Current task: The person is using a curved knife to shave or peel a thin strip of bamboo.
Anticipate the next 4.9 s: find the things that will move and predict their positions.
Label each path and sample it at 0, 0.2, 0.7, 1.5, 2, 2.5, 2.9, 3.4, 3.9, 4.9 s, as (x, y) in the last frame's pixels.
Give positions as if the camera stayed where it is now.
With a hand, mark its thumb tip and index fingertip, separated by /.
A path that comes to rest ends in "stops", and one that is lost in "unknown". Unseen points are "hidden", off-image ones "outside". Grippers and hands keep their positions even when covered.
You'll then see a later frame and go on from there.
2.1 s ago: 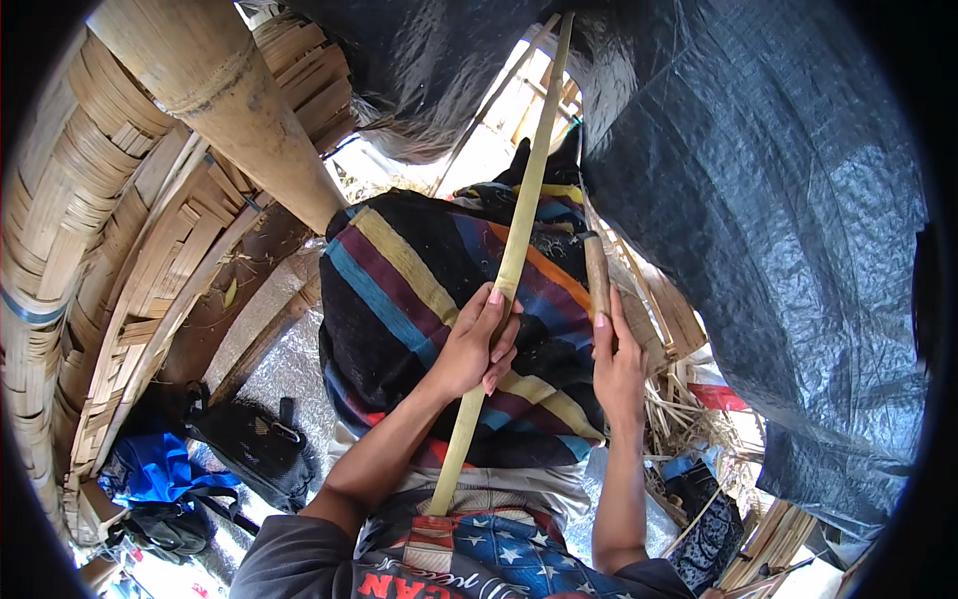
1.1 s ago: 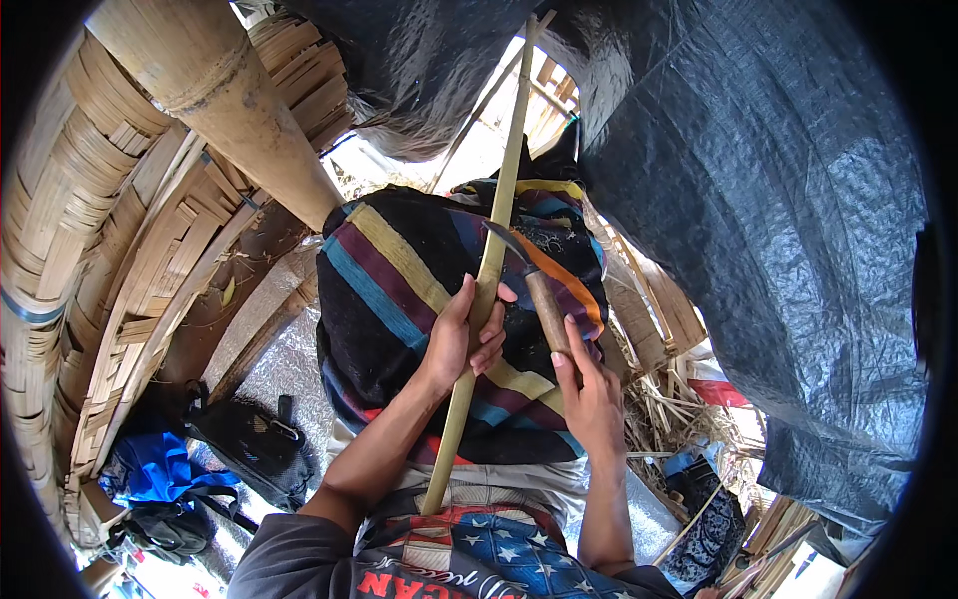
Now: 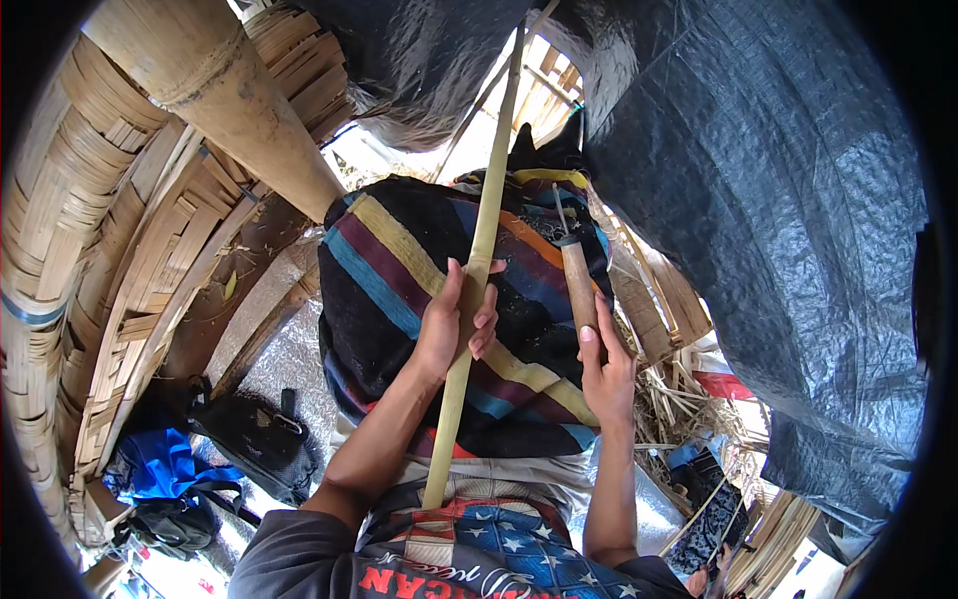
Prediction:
long thin bamboo strip: (485, 237) (479, 240) (480, 246) (517, 240) (552, 210) (549, 198) (562, 210) (550, 209) (529, 213) (512, 209)
curved knife with wooden handle: (579, 289) (566, 305) (577, 313) (583, 320) (593, 317) (599, 318) (625, 316) (620, 317) (564, 342) (554, 329)
left hand: (448, 256)/(507, 270) (440, 252)/(502, 257) (493, 287)/(490, 254) (527, 256)/(526, 233) (563, 194)/(561, 183) (542, 203)/(547, 211) (541, 256)/(518, 254) (525, 287)/(517, 291) (499, 278)/(520, 302) (491, 272)/(510, 301)
right hand: (587, 329)/(597, 295) (578, 345)/(589, 307) (586, 352)/(598, 316) (592, 359)/(605, 324) (599, 354)/(614, 320) (603, 355)/(618, 322) (626, 349)/(641, 319) (626, 353)/(640, 321) (582, 372)/(589, 339) (572, 370)/(576, 329)

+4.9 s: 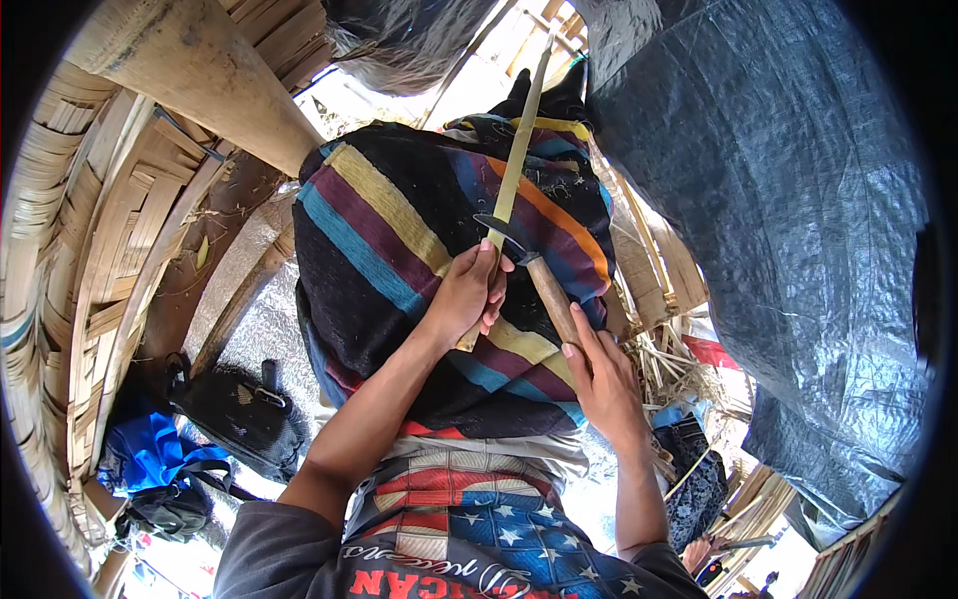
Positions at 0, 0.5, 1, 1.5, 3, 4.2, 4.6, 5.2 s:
curved knife with wooden handle: (555, 302) (555, 302) (586, 289) (586, 289) (586, 289) (586, 289) (586, 289) (569, 280)
right hand: (573, 349)/(579, 304) (601, 337)/(596, 344) (593, 348)/(585, 313) (632, 315)/(613, 339) (603, 367)/(588, 323) (611, 346)/(573, 333) (608, 335)/(578, 320) (569, 306)/(594, 298)

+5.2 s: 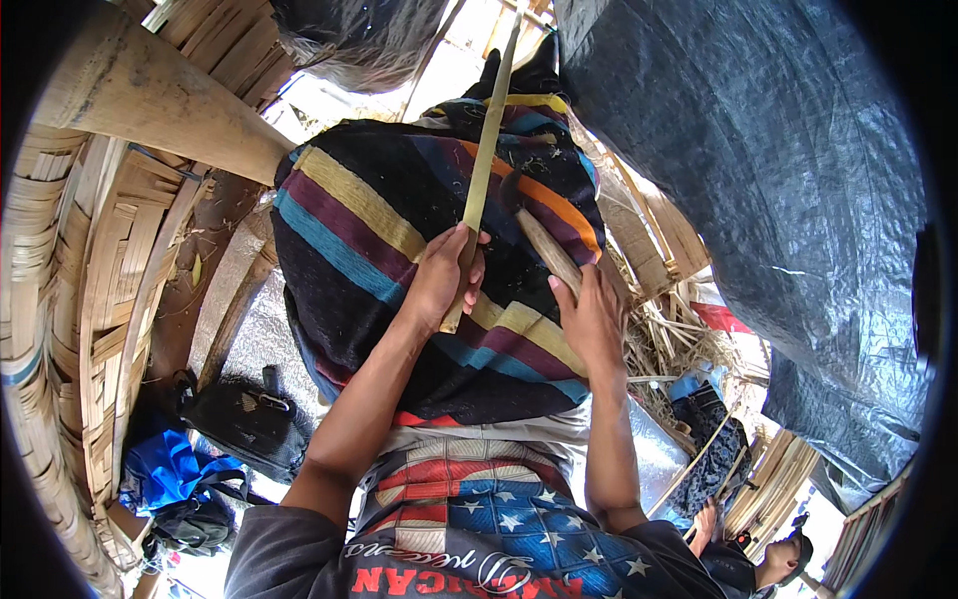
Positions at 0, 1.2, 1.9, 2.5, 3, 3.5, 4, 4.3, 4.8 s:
curved knife with wooden handle: (552, 255) (511, 262) (507, 288) (505, 288) (523, 294) (505, 287) (504, 271) (504, 270) (496, 264)
left hand: (460, 220)/(485, 241) (475, 227)/(490, 258) (474, 229)/(485, 258) (478, 234)/(490, 259) (477, 231)/(490, 262) (478, 238)/(486, 260) (484, 235)/(485, 251) (487, 235)/(489, 253) (481, 232)/(488, 240)
right hand: (555, 281)/(582, 271) (507, 307)/(538, 256) (500, 338)/(532, 285) (501, 336)/(533, 280) (522, 344)/(555, 290) (501, 338)/(533, 283) (501, 315)/(528, 262) (498, 317)/(529, 263) (492, 308)/(521, 255)

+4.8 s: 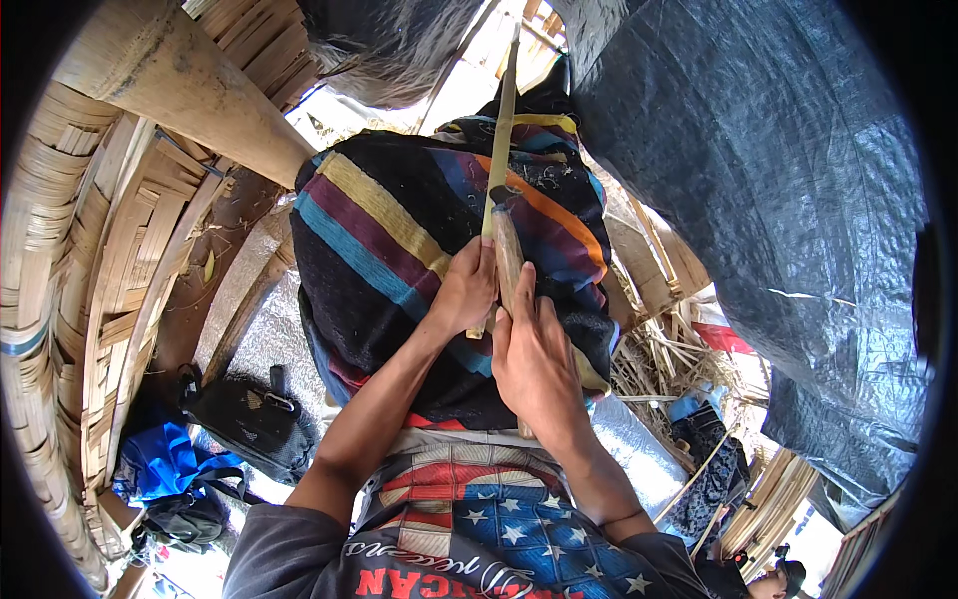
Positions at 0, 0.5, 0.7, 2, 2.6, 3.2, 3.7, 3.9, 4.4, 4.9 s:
curved knife with wooden handle: (510, 274) (518, 261) (512, 269) (513, 248) (511, 234) (504, 201) (588, 170) (599, 210) (569, 275) (563, 295)
left hand: (495, 244)/(501, 253) (503, 257)/(504, 257) (500, 252)/(505, 256) (497, 274)/(492, 260) (497, 263)/(497, 264) (507, 260)/(510, 255) (484, 241)/(498, 267) (488, 239)/(504, 267) (478, 237)/(499, 257) (478, 235)/(497, 250)
right hand: (505, 316)/(534, 266) (514, 296)/(541, 249) (502, 306)/(534, 259) (504, 276)/(532, 235) (505, 261)/(532, 222) (495, 224)/(526, 190) (595, 164)/(583, 170) (601, 223)/(599, 217) (585, 320)/(600, 283) (576, 333)/(585, 319)

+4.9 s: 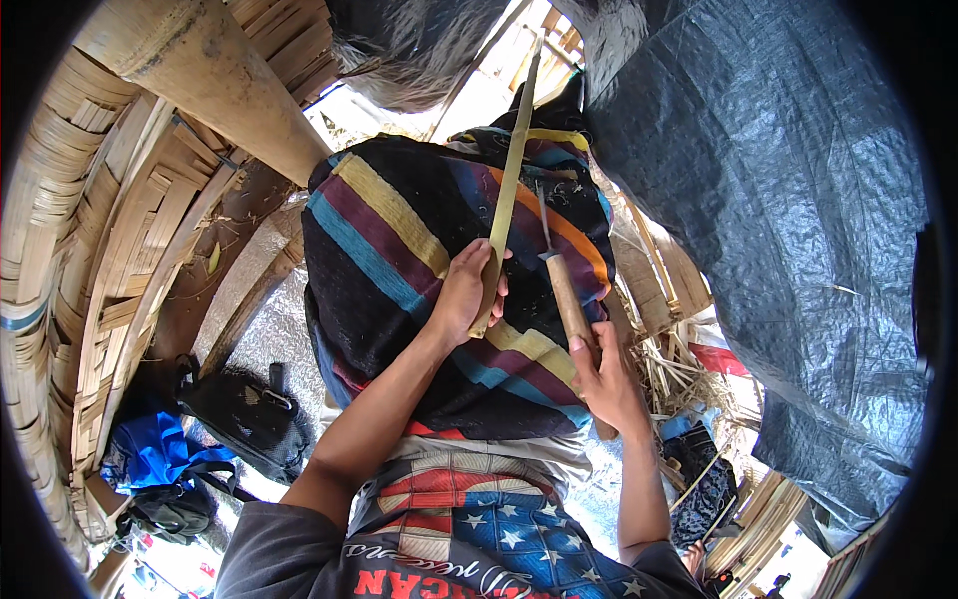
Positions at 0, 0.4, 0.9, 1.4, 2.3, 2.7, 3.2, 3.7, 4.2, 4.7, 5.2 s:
curved knife with wooden handle: (569, 304) (557, 311) (566, 311) (565, 300) (565, 275) (561, 264) (564, 297) (567, 277) (560, 269) (570, 267) (592, 228)
right hand: (581, 341)/(590, 329) (571, 338)/(582, 321) (584, 328)/(598, 329) (578, 318)/(603, 318) (580, 289)/(597, 281) (576, 282)/(593, 281) (581, 315)/(599, 302) (583, 294)/(599, 284) (584, 286)/(601, 277) (588, 281)/(605, 274) (604, 246)/(623, 247)

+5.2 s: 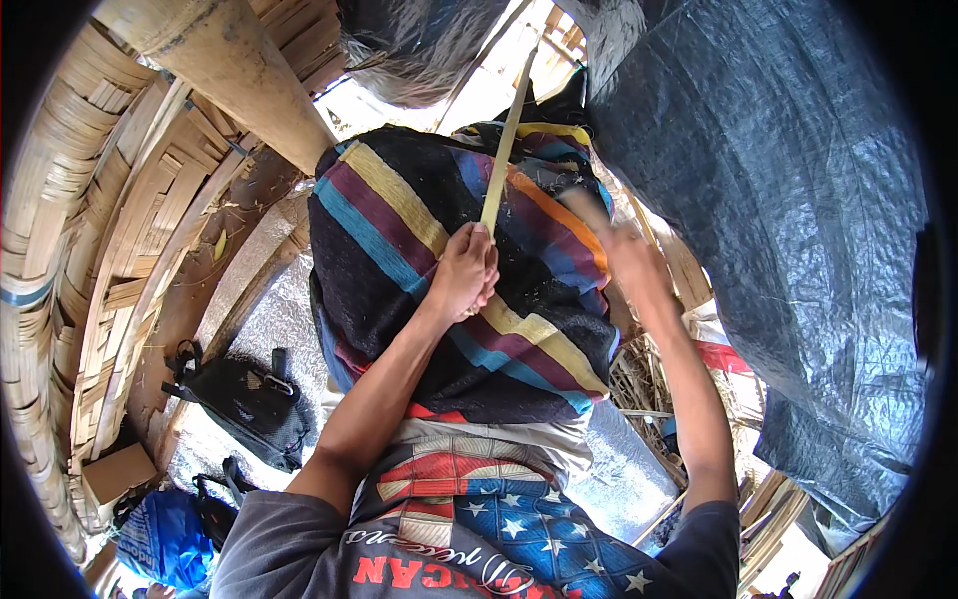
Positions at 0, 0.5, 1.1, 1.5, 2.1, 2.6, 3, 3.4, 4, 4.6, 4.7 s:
curved knife with wooden handle: (594, 222) (559, 276) (559, 240) (554, 226) (552, 197) (561, 192) (546, 199) (574, 178) (562, 164) (577, 167) (567, 165)
right hand: (605, 239)/(625, 241) (580, 289)/(595, 287) (573, 250)/(586, 237) (567, 243)/(583, 234) (567, 212)/(584, 204) (574, 205)/(593, 203) (563, 213)/(579, 202) (577, 186)/(594, 183) (573, 176)/(590, 171) (583, 161)/(599, 164) (575, 168)/(592, 170)

